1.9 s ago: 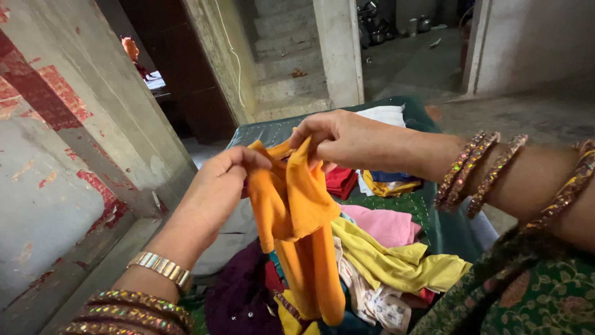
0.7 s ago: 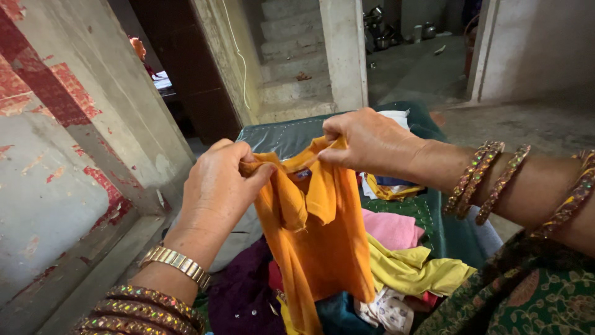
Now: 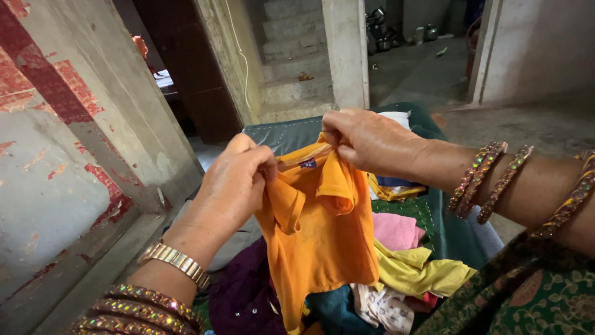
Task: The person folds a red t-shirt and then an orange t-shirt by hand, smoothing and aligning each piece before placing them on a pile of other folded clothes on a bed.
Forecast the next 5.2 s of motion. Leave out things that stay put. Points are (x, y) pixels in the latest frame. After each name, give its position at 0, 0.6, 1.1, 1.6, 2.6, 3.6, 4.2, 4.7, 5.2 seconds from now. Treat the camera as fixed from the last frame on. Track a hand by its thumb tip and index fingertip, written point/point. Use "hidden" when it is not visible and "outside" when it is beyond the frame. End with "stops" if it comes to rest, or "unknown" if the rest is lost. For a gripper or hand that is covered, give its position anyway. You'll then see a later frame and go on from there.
left hand: (258, 175)/(268, 173) (258, 179)/(276, 182) (275, 186)/(282, 175) (291, 182)/(296, 171) (305, 184)/(309, 171) (301, 179)/(301, 173) stops
right hand: (339, 147)/(333, 139) (347, 170)/(317, 165) (333, 181)/(317, 170) (327, 177)/(311, 163) (322, 184)/(305, 159) (317, 192)/(302, 163) (317, 192)/(302, 166) stops

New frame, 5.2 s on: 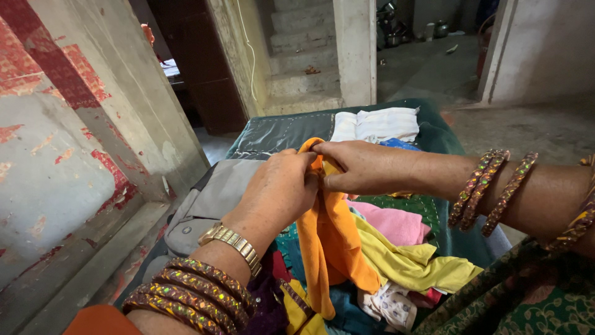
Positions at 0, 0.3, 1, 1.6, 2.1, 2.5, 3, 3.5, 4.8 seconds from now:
orange t-shirt: (329, 228) (329, 228) (329, 227) (329, 227) (330, 229) (330, 231) (330, 231) (332, 228) (333, 189)
left hand: (312, 176)/(312, 168) (312, 178)/(313, 165) (314, 182)/(315, 166) (313, 184)/(315, 172) (326, 193)/(320, 172) (336, 205)/(320, 176) (333, 200)/(321, 169) (328, 203)/(318, 147) (317, 187)/(297, 156)
right hand: (326, 183)/(309, 160) (325, 184)/(313, 165) (328, 184)/(313, 168) (326, 188)/(313, 168) (326, 182)/(317, 174) (327, 181)/(313, 173) (322, 181)/(301, 161) (330, 166)/(315, 142) (319, 129)/(312, 117)

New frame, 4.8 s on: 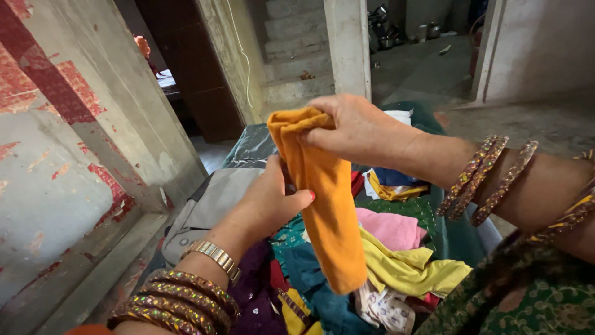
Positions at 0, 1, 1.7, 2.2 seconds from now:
orange t-shirt: (325, 195) (329, 162) (329, 179) (318, 183)
left hand: (310, 193)/(290, 163) (320, 181)/(313, 163) (318, 192)/(323, 168) (299, 184)/(293, 171)
right hand: (308, 136)/(301, 125) (317, 100)/(317, 88) (316, 98)/(310, 90) (325, 96)/(321, 83)

